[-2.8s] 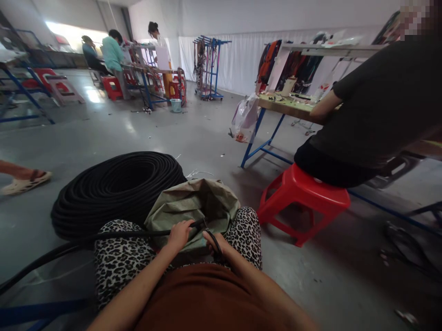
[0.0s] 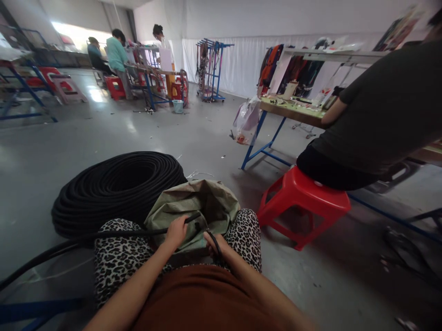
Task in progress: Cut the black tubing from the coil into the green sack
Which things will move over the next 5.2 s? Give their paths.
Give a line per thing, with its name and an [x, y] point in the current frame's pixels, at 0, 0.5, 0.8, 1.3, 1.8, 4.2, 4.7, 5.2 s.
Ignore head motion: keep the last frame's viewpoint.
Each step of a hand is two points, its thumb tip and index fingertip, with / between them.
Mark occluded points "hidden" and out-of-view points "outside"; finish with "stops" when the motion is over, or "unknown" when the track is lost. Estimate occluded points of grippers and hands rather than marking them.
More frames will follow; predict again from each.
left hand: [185, 225]/[188, 218] [190, 227]/[194, 220] stops

